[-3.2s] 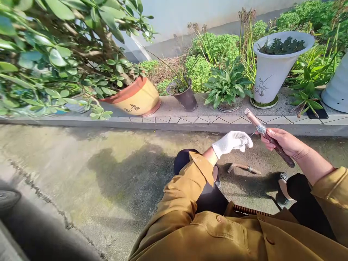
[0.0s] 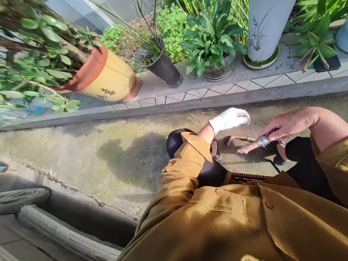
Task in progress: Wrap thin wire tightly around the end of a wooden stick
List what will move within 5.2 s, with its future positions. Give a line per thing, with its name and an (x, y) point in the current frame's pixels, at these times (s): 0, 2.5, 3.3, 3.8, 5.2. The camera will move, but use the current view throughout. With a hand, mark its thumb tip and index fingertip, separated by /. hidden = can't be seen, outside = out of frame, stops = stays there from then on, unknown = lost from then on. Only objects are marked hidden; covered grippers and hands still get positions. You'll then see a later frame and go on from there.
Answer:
straight wooden stick: (269, 138) hidden (271, 94) (270, 135) (265, 132)
thin silver wire: (262, 141) (265, 89) (263, 88) (263, 138) (258, 133)
short curved wooden stick: (240, 138) (240, 138) (240, 138) (240, 138) (235, 133)
left hand: (249, 122)/(249, 124) (254, 122)/(252, 123) (248, 107)/(250, 114) (255, 131)/(255, 133) (248, 119)/(248, 122)

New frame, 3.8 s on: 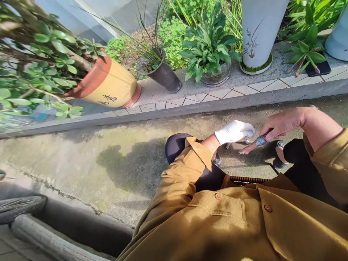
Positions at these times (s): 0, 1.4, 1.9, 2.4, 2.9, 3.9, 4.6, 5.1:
straight wooden stick: (266, 138) (261, 134) (264, 99) (264, 136) (265, 99) (268, 96) (272, 99) (268, 117)
thin silver wire: (260, 141) (255, 136) (255, 95) (259, 138) (256, 98) (259, 94) (262, 94) (257, 119)
short curved wooden stick: (239, 141) (233, 137) (234, 139) (231, 138) (225, 141) hidden (233, 142) (229, 141)
left hand: (252, 134)/(252, 136) (245, 123)/(245, 125) (250, 131)/(249, 134) (240, 121)/(238, 124) (247, 131)/(246, 135) (252, 134)/(249, 139) (244, 124)/(243, 129) (245, 132)/(244, 136)
right hand: (267, 142)/(272, 142) (261, 140)/(255, 141) (258, 99)/(257, 97) (266, 141)/(261, 143) (257, 103)/(259, 101) (261, 100)/(266, 103) (261, 97)/(268, 105) (261, 120)/(267, 122)

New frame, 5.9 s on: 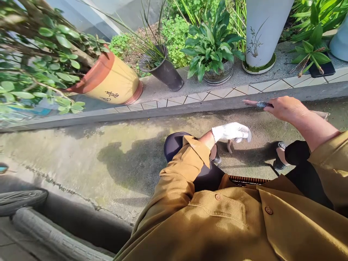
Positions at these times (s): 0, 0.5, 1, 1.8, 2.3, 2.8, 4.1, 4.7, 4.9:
straight wooden stick: (272, 107) (257, 139) (271, 98) (272, 100) (268, 122) (282, 86) (269, 104) (268, 97) (281, 86)
thin silver wire: (260, 106) (248, 142) (261, 96) (262, 95) (256, 124) (277, 80) (259, 102) (264, 94) (276, 76)
short curved wooden stick: (229, 144) (237, 140) (239, 144) (240, 151) (239, 151) (238, 147) (239, 142) stops
left hand: (250, 138)/(248, 142) (240, 119)/(238, 122) (249, 132)/(248, 137) (244, 121)/(245, 126) (250, 139)/(247, 141) (244, 123)/(244, 128) (248, 134)/(247, 136) (244, 122)/(243, 127) (249, 129)/(247, 133)
right hand: (264, 108)/(269, 110) (254, 145)/(258, 145) (264, 101)/(269, 105) (261, 99)/(266, 106) (261, 126)/(268, 127) (269, 88)/(274, 98) (263, 105)/(267, 108) (267, 99)/(265, 106) (273, 80)/(274, 88)

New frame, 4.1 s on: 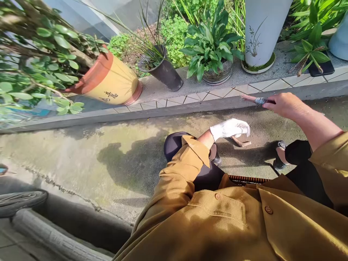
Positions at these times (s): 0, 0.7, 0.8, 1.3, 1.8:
straight wooden stick: (269, 103) (268, 97) (281, 85) (266, 127) (273, 91)
thin silver wire: (259, 102) (264, 94) (276, 75) (255, 129) (267, 84)
left hand: (248, 134)/(247, 136) (244, 122)/(243, 126) (249, 129)/(247, 133) (241, 123)/(239, 126) (246, 125)/(245, 129)
right hand: (263, 104)/(267, 107) (267, 98)/(265, 105) (273, 79)/(274, 87) (260, 131)/(267, 131) (263, 88)/(267, 96)

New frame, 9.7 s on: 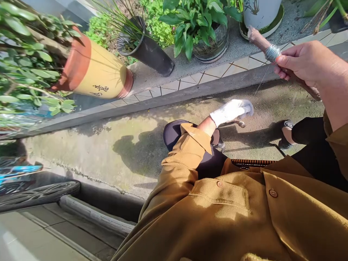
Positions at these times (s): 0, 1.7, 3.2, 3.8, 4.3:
straight wooden stick: (283, 63) (270, 81) (269, 118) (284, 83) (268, 90)
thin silver wire: (272, 54) (258, 78) (260, 122) (271, 82) (255, 89)
short curved wooden stick: (233, 123) (245, 122) stops
left hand: (255, 109)/(249, 113) (252, 111)/(250, 116) (242, 94)/(240, 98) (259, 115)/(251, 120) unknown
right hand: (273, 61)/(276, 72) (258, 83)/(263, 91) (268, 121)/(278, 122) (273, 81)/(280, 83) (260, 95)/(268, 101)

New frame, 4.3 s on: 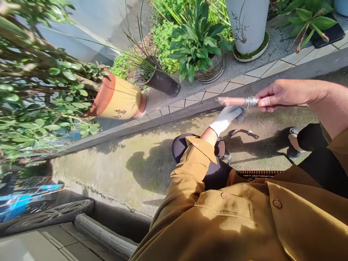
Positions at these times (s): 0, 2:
straight wooden stick: (262, 102) (265, 89)
thin silver wire: (251, 102) (253, 84)
right hand: (255, 107)/(263, 111) (253, 87)/(263, 95)

